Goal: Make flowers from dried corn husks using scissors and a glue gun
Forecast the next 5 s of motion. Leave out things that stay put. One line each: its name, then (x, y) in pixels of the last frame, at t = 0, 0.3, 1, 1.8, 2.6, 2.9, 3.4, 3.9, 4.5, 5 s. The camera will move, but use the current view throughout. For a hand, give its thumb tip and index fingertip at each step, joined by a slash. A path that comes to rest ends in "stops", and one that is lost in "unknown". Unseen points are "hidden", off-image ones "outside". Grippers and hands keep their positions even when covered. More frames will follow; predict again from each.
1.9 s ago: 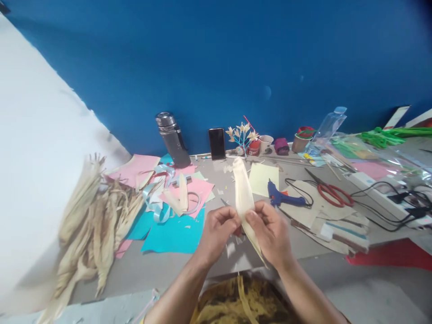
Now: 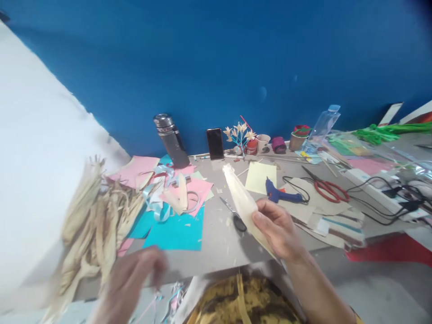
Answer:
long pale corn husk: (246, 207) (234, 222) (237, 225) (252, 234) (231, 235) (230, 242) (242, 246) (238, 244) (231, 236) (245, 253)
right hand: (254, 217)/(255, 224) (247, 243)/(254, 254) (271, 232)/(275, 242) unknown

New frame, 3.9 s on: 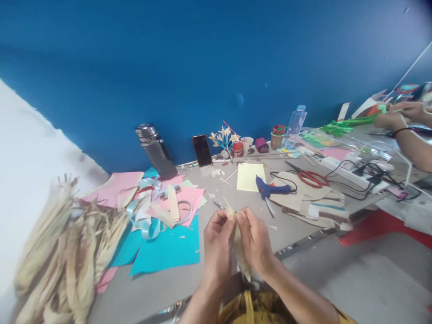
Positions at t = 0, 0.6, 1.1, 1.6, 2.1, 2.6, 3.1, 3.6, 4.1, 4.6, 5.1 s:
long pale corn husk: (238, 241) (229, 235) (246, 249) (246, 245) (237, 241) (231, 232) (230, 229) (234, 242) (232, 241) (236, 232) (211, 249)
left hand: (234, 215)/(234, 220) (227, 213)/(224, 226) (227, 206)/(230, 215) (243, 221)/(239, 235) (236, 217)/(239, 234) (242, 227)/(238, 230) (237, 238)/(227, 241) (242, 257)/(228, 252) (245, 250)/(228, 249) (241, 247)/(232, 249) (220, 251)/(212, 247)
right hand: (240, 212)/(240, 228) (227, 230)/(233, 240) (239, 223)/(239, 231) (247, 210)/(253, 230) (243, 203)/(246, 225) (238, 202)/(243, 219) (239, 217)/(238, 223) (246, 242)/(247, 241) (241, 238)/(241, 232) (242, 238)/(239, 230) (248, 250)/(246, 241)

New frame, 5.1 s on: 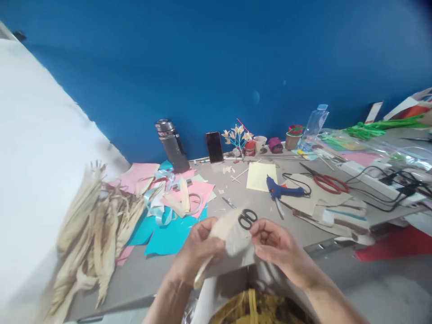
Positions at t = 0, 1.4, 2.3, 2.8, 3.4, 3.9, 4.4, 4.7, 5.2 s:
long pale corn husk: (217, 238) (198, 194) (201, 201) (203, 204) (204, 208) (217, 212) (218, 214) (216, 212) (209, 206)
black-handled scissors: (241, 214) (214, 186) (214, 189) (213, 193) (216, 189) (219, 191) (219, 192) (222, 186) (214, 193)
left hand: (227, 242)/(218, 238) (197, 185)/(194, 190) (202, 191)/(197, 194) (204, 192)/(199, 195) (205, 198)/(204, 197) (211, 191)/(209, 194) (197, 181)/(204, 190) (213, 198)/(209, 201) (203, 190)/(198, 197)
right hand: (254, 245)/(252, 236) (216, 190)/(216, 205) (218, 192)/(218, 209) (212, 197)/(220, 211) (214, 194)/(222, 206) (211, 207)/(218, 202) (212, 208)/(218, 203) (213, 200)/(219, 197) (211, 199)/(219, 207)

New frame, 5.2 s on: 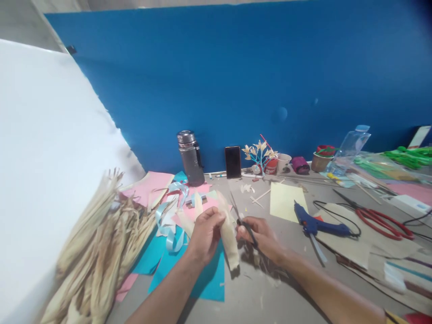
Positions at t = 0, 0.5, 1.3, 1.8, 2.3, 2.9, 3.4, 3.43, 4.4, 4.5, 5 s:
long pale corn husk: (228, 234) (227, 232) (229, 231) (225, 239) (212, 241) (231, 292) stops
black-handled scissors: (240, 221) (238, 231) (237, 230) (239, 226) (243, 234) (248, 223) (247, 219) (247, 219) (251, 216) (251, 215) (241, 234)
small corn husk tip: hidden hidden hidden hidden (227, 205) (230, 222) (230, 222) (230, 222) (238, 225) stops
short pointed corn husk strip: (198, 205) (198, 205) (198, 205) (198, 205) (198, 205) (198, 205) (204, 200) (204, 199) (215, 206) stops
left hand: (227, 216)/(219, 223) (225, 213)/(220, 222) (225, 215)/(218, 223) (225, 218)/(219, 224) (223, 219)/(221, 224) (227, 235)/(227, 241) (219, 217)/(217, 218) (218, 218)/(216, 218) (236, 233)/(237, 236) (233, 231)/(233, 234) (239, 225)/(235, 229)
right hand: (236, 228)/(243, 238) (232, 238)/(244, 243) (228, 239)/(245, 246) (240, 230)/(241, 248) (238, 248)/(251, 250) (241, 231)/(257, 240) (241, 225)/(252, 229) (241, 225)/(252, 229) (241, 227)/(247, 221) (241, 225)/(248, 220) (246, 238)/(250, 238)

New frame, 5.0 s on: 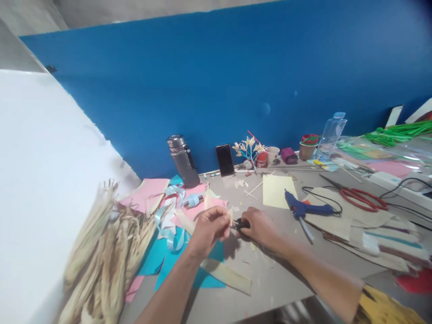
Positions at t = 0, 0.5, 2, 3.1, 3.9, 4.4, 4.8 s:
left hand: (231, 216)/(228, 220) (233, 221)/(233, 224) (233, 220)/(234, 224) (230, 219)/(230, 229) (226, 214)/(231, 214) (230, 212)/(232, 213) (237, 215)/(231, 219)
right hand: (242, 228)/(246, 227) (246, 231)/(245, 226) (238, 219)/(236, 223) (245, 219)/(237, 215) (239, 206)/(237, 218) (238, 213)/(242, 219) (241, 207)/(242, 216)

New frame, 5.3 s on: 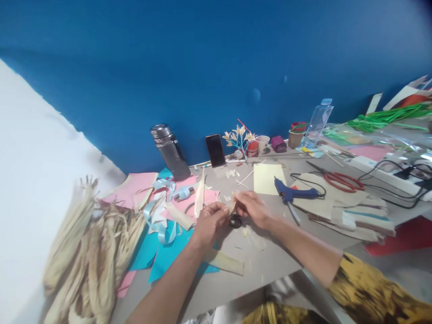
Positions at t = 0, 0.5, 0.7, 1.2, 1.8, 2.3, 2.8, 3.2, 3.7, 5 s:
black-handled scissors: (234, 220) (234, 220) (234, 220) (234, 220) (227, 216) (227, 206) (224, 213) (224, 214) (224, 214) (240, 196)
small corn husk tip: (231, 206) (229, 207) (227, 205) (230, 214) (211, 200) (195, 190) (202, 195) (201, 194) (203, 196) (220, 204)
left hand: (231, 208)/(226, 214) (229, 208)/(224, 213) (227, 206)/(223, 212) (231, 214)/(226, 217) (209, 199)/(204, 201) (195, 195)/(189, 200) (202, 196)/(198, 199) (206, 197)/(203, 202) (206, 200)/(202, 204) (225, 207)/(219, 208)
right hand: (233, 192)/(234, 207) (234, 195)/(238, 203) (229, 201)/(233, 208) (230, 206)/(237, 212) (232, 219)/(233, 216) (232, 214)/(232, 213) (219, 226)/(228, 227) (219, 227)/(230, 230) (222, 226)/(231, 235) (226, 210)/(228, 202)

